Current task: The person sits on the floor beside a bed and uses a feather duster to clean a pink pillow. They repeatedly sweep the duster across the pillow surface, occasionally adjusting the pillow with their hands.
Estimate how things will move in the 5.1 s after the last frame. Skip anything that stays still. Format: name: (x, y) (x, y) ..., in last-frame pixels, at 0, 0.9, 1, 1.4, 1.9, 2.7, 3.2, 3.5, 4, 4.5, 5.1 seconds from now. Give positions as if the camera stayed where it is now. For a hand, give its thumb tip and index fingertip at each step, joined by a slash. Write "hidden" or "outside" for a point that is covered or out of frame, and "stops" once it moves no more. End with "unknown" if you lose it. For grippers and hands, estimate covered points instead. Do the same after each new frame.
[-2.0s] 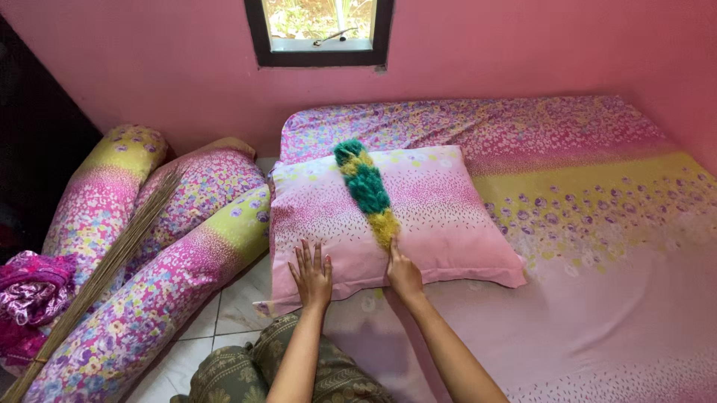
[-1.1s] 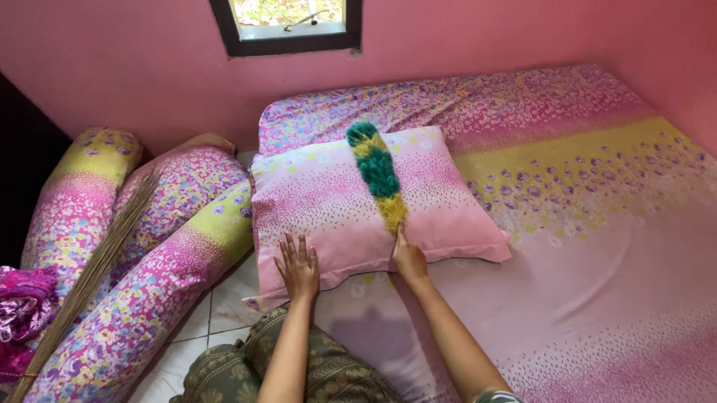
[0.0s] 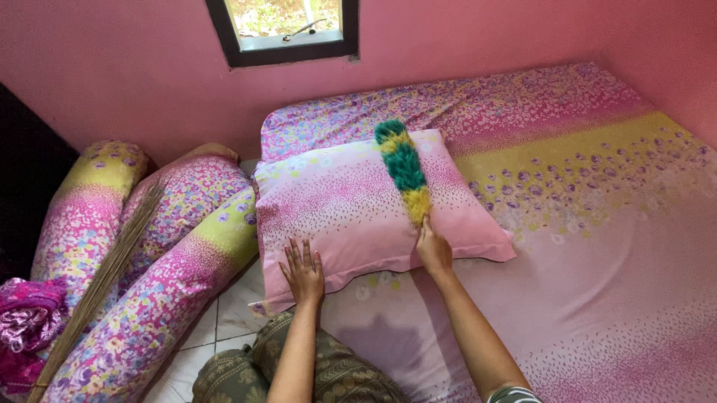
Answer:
green and yellow feather duster: (406, 174) (375, 181) (374, 175) (361, 159) (346, 189) (320, 196) (308, 176) (303, 209) (288, 217) (326, 193) (362, 125)
right hand: (421, 229)/(426, 212) (397, 244)/(402, 223) (397, 236)/(402, 218) (383, 241)/(389, 218) (377, 250)/(378, 226) (361, 258)/(358, 236) (352, 248)/(352, 226) (351, 266)/(344, 244) (347, 260)/(340, 242) (367, 256)/(362, 230) (384, 216)/(391, 195)

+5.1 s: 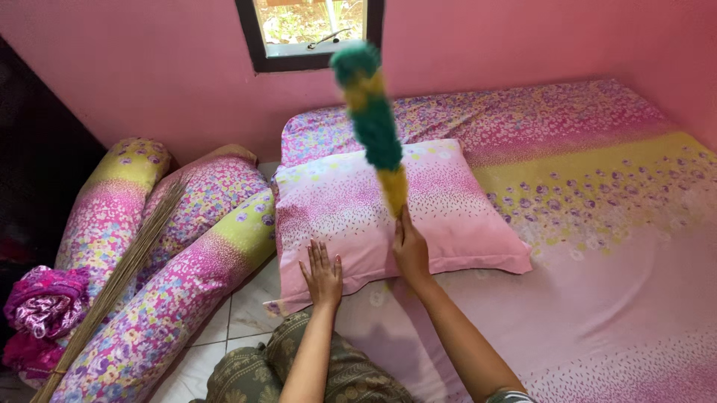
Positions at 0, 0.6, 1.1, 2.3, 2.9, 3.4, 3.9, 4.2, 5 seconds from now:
green and yellow feather duster: (378, 134) (369, 192) (411, 125) (399, 189) (398, 170) (360, 196) (360, 198) (376, 144) (371, 196)
right hand: (397, 224)/(404, 204) (394, 255)/(397, 235) (416, 220)/(428, 198) (416, 253)/(423, 228) (412, 236)/(422, 218) (392, 260)/(392, 234) (385, 267)/(389, 241) (399, 232)/(406, 212) (396, 258)/(402, 241)

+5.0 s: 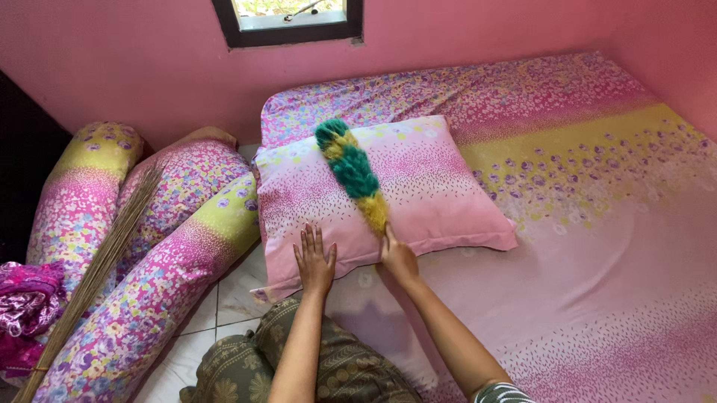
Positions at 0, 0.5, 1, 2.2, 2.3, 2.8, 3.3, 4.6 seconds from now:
green and yellow feather duster: (355, 176) (378, 169) (377, 167) (393, 158) (396, 136) (359, 174) (357, 158) (341, 126)
right hand: (383, 237)/(388, 220) (399, 228)/(407, 205) (403, 228)/(407, 213) (411, 218)/(418, 203) (412, 210)/(421, 192) (387, 241)/(390, 217) (387, 222)/(391, 203) (376, 209)/(381, 188)

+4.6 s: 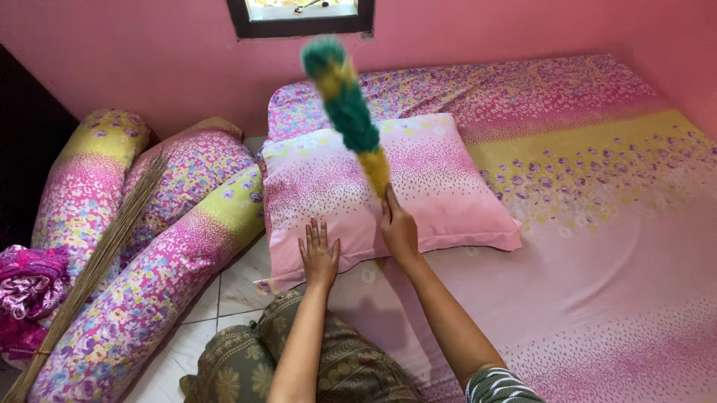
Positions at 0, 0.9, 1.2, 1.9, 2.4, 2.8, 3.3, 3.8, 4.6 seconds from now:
green and yellow feather duster: (352, 121) (330, 171) (387, 97) (357, 166) (421, 102) (375, 163) (391, 118) (344, 181) (341, 106)
right hand: (384, 205)/(389, 184) (370, 230)/(369, 209) (397, 203)/(407, 181) (386, 235)/(389, 209) (407, 208)/(422, 186) (397, 237)/(402, 208) (408, 210)/(417, 183) (379, 252)/(382, 227) (371, 219)/(377, 194)

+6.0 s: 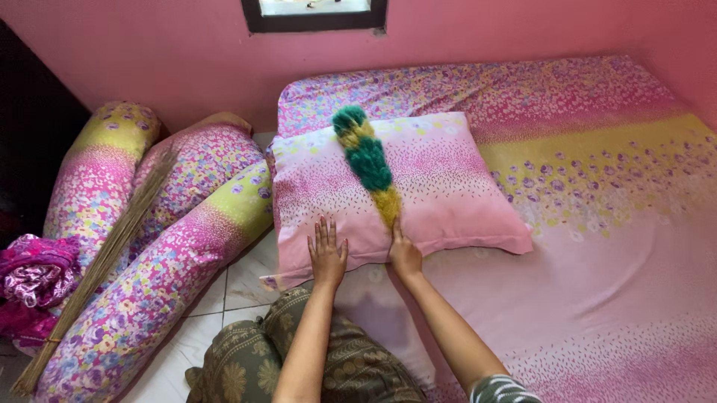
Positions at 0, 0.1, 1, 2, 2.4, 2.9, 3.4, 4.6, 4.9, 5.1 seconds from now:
green and yellow feather duster: (370, 167) (371, 166) (400, 136) (427, 111) (355, 173) (354, 168) (336, 182) (330, 186) (322, 182) (325, 181)
left hand: (346, 241)/(331, 219) (346, 241)/(331, 220) (346, 241)/(331, 219) (346, 242)/(330, 221) (344, 242)/(330, 221) (345, 242)/(330, 221) (345, 243)/(331, 222) (341, 239)/(326, 219) (339, 237)/(322, 219) (322, 232)/(299, 221)
right hand: (397, 241)/(400, 213) (398, 239)/(401, 214) (411, 221)/(419, 202) (409, 217)/(424, 199) (382, 239)/(385, 223) (385, 233)/(389, 213) (374, 235)/(377, 215) (367, 242)/(370, 223) (366, 245)/(368, 231) (366, 244)/(368, 230)

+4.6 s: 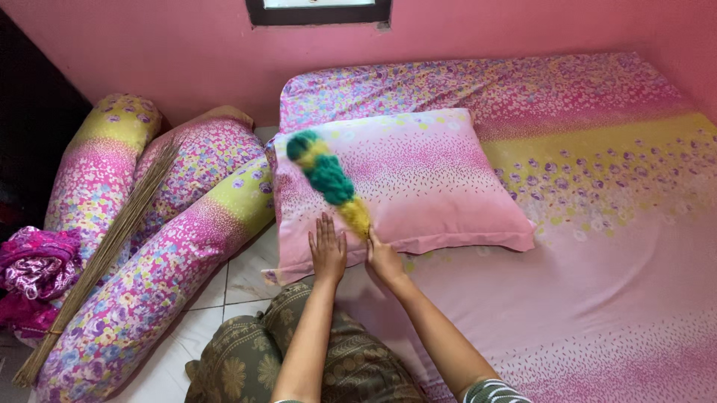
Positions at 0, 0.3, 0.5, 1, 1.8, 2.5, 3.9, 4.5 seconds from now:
green and yellow feather duster: (332, 182) (324, 178) (327, 177) (330, 116) (317, 190) (314, 193) (332, 174) (380, 88)
left hand: (343, 235)/(328, 215) (340, 233)/(324, 215) (324, 228)/(301, 217) (313, 232)/(288, 227) (316, 232)/(292, 225) (316, 231)/(291, 224) (343, 232)/(331, 211) (346, 234)/(334, 214)
right hand: (368, 238)/(372, 220) (368, 241)/(370, 227) (367, 240)/(370, 226) (371, 225)/(377, 203) (362, 252)/(362, 236) (363, 254)/(361, 243) (368, 237)/(371, 220) (396, 200)/(406, 177)

